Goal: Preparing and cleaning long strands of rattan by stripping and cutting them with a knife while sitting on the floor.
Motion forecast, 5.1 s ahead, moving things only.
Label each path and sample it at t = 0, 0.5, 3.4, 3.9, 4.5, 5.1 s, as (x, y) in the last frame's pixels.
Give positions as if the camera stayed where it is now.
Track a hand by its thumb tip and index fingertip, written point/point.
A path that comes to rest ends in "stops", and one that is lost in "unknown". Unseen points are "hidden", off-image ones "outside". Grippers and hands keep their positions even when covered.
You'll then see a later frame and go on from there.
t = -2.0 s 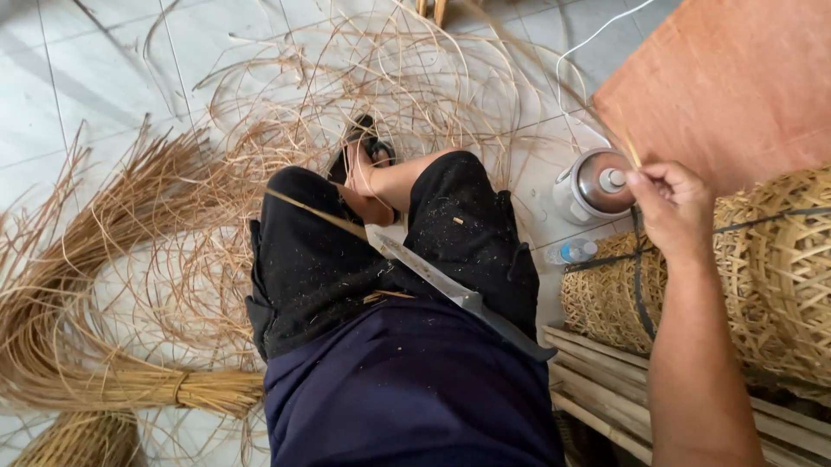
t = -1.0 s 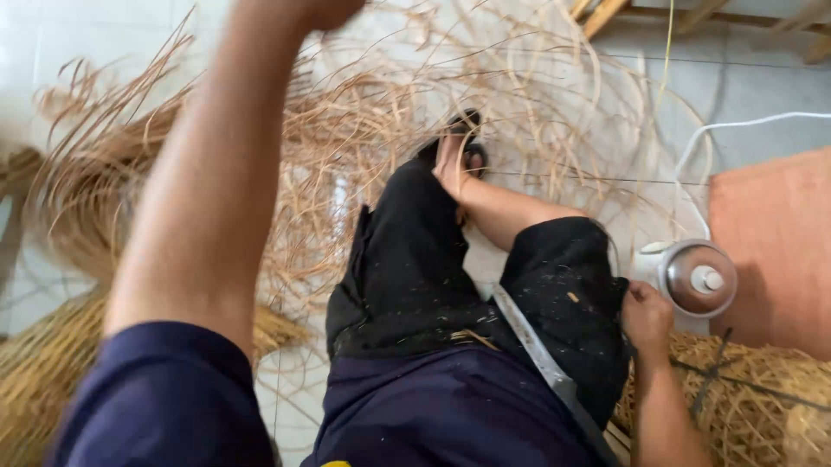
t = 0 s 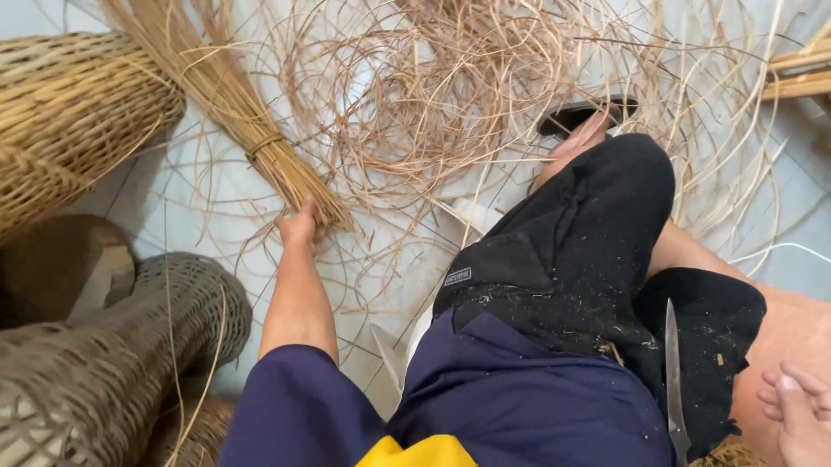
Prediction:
long pale rattan strand: hidden hidden (457, 252) outside outside outside
left hand: (313, 195)/(291, 214) (345, 221)/(345, 229) (455, 248)/(451, 295) (379, 70)/(374, 69) outside unknown
right hand: (795, 386)/(795, 372) (539, 332)/(530, 295) unknown

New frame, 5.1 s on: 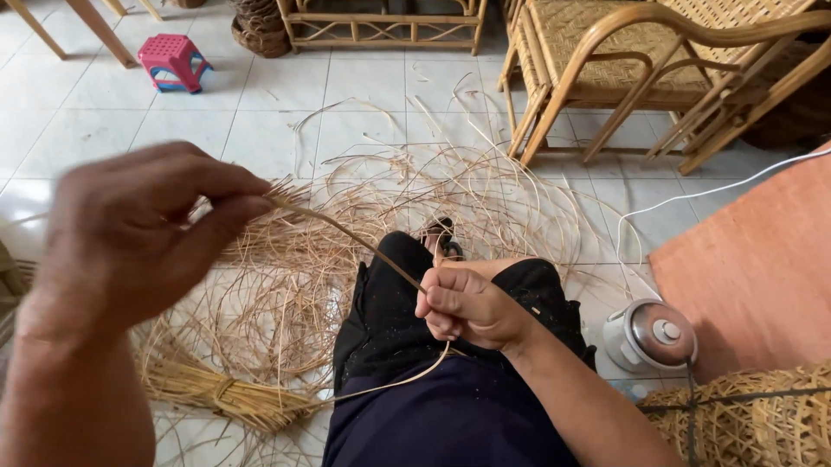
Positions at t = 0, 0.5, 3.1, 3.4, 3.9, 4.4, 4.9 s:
long pale rattan strand: (351, 235) (253, 222) (390, 222) (374, 252) (317, 285) (284, 293) (265, 338)
left hand: (260, 200)/(252, 205) (13, 112)/(35, 120) unknown
right hand: (432, 294)/(426, 312) (407, 323)/(407, 338) (430, 221)/(420, 227) (437, 271)/(429, 279) (478, 316)/(465, 316) (485, 325)/(470, 329) (528, 393)/(535, 360)

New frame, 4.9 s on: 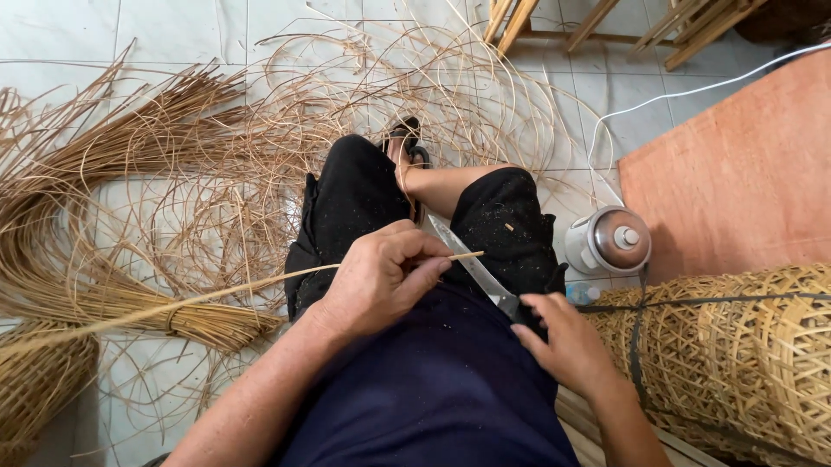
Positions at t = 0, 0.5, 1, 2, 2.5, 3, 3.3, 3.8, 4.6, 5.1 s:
long knife with black handle: (491, 285) (532, 290) (482, 288) (483, 270) (477, 288) (474, 277) (506, 288) (462, 260) stops
long pale rattan strand: (234, 291) (230, 292) (229, 295) (235, 347) (225, 329) (240, 326) (223, 324) (251, 324) (260, 326) (265, 319)
left hand: (440, 264)/(441, 258) (435, 244)/(427, 250) (445, 239)/(443, 240) (448, 260)/(457, 258) (435, 254)/(429, 258) (445, 264)/(443, 266) (409, 239)/(408, 242) (452, 288)/(459, 283) (465, 306)/(470, 303) (465, 306)/(476, 302)
right hand: (517, 331)/(525, 298) (543, 315)/(532, 293) (499, 328)/(488, 310) (508, 327)/(487, 315) (503, 335)/(492, 317) (496, 326)/(484, 311) (528, 343)/(522, 327) (526, 288)/(501, 284) (486, 279)/(480, 275) (482, 295)/(467, 284)

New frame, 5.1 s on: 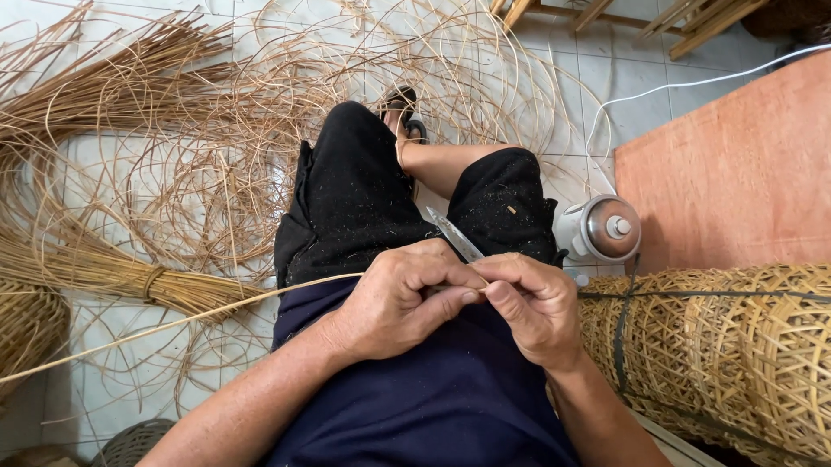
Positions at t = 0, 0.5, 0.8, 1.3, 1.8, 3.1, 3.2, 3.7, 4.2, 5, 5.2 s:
long pale rattan strand: (260, 297) (260, 295) (259, 288) (259, 252) (260, 257) (274, 186) (274, 183) (318, 195) (312, 216) (312, 211) (308, 209)
left hand: (473, 294)/(484, 291) (470, 299)/(476, 296) (468, 299)/(477, 298) (463, 304)/(473, 302) (460, 301)/(469, 299) (470, 257)/(475, 248) (464, 252)/(472, 247) (468, 303)/(461, 260) (454, 283)/(472, 279) (449, 305)/(459, 293) (447, 308)/(460, 296)
right hand: (488, 283)/(473, 271) (471, 300)/(484, 258) (475, 298)/(493, 297) (476, 294)/(497, 319) (471, 293)/(485, 313) (485, 267)/(473, 269) (489, 263)/(475, 263) (469, 298)/(472, 297) (460, 286)/(457, 299) (459, 292)/(453, 303) (456, 296)/(456, 311)

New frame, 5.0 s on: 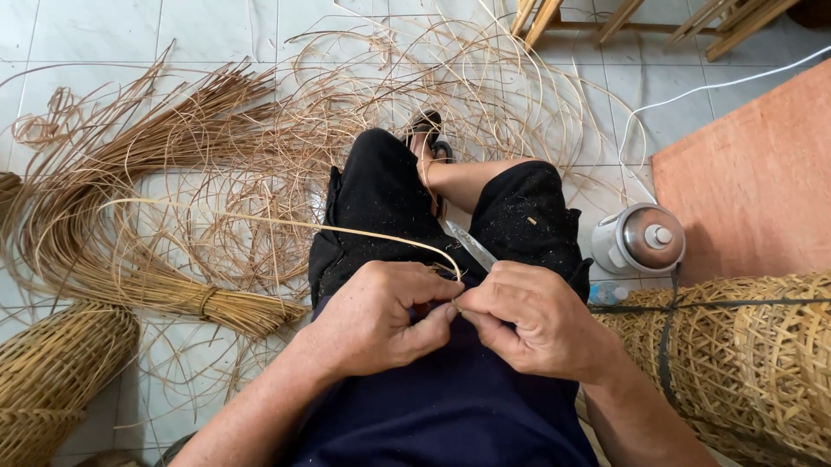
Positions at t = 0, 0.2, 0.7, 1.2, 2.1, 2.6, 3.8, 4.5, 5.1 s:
long pale rattan strand: (325, 228) (323, 227) (326, 225) (324, 227) (321, 224) (320, 227) (267, 265) (263, 251) (266, 255)
left hand: (454, 312)/(466, 300) (455, 315)/(468, 304) (441, 328)/(466, 312) (445, 330)/(466, 315) (454, 331)/(471, 314) (454, 319)/(475, 317) (489, 290)/(492, 293) (481, 302)/(468, 288) (480, 296)/(460, 299)
right hand: (465, 299)/(459, 309) (462, 303)/(464, 317) (470, 323)/(482, 333) (468, 323)/(466, 324) (469, 319)/(463, 327) (470, 325)/(465, 332) (493, 288)/(493, 309) (487, 300)/(496, 320) (477, 304)/(483, 307)

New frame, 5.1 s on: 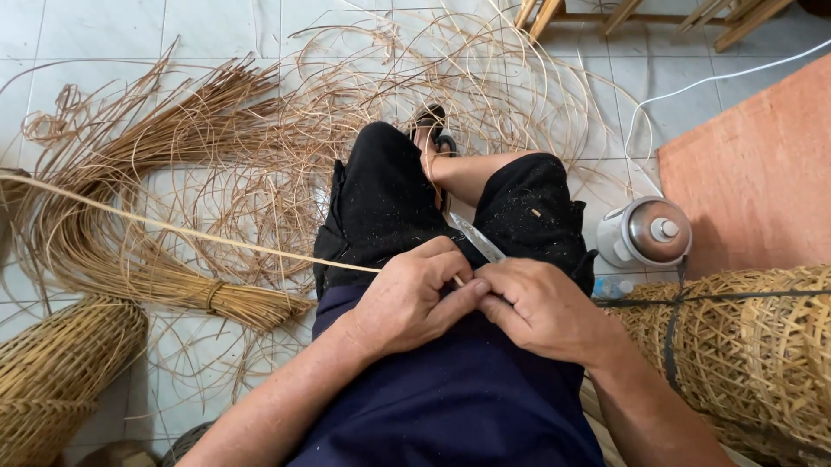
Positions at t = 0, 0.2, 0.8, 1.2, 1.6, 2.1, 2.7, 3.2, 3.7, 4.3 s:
long pale rattan strand: (266, 250) (266, 267) (268, 286) (287, 264) (296, 236) (301, 235) (268, 243) (288, 246) (297, 245) (277, 230)
left hand: (480, 288)/(460, 292) (477, 287)/(461, 295) (432, 271)/(421, 284) (500, 303)/(494, 264) (515, 305)/(519, 226) (493, 270)/(514, 244) (371, 206)/(410, 187) (482, 272)/(483, 265) (487, 252)/(486, 257) (454, 227)/(445, 227)
right hand: (477, 296)/(484, 300) (480, 296)/(484, 311) (498, 284)/(492, 303) (501, 284)/(489, 292) (514, 288)/(492, 290) (502, 295)/(481, 290) (532, 290)/(506, 293) (515, 279)/(510, 255) (507, 263)/(489, 283) (506, 271)/(500, 250)

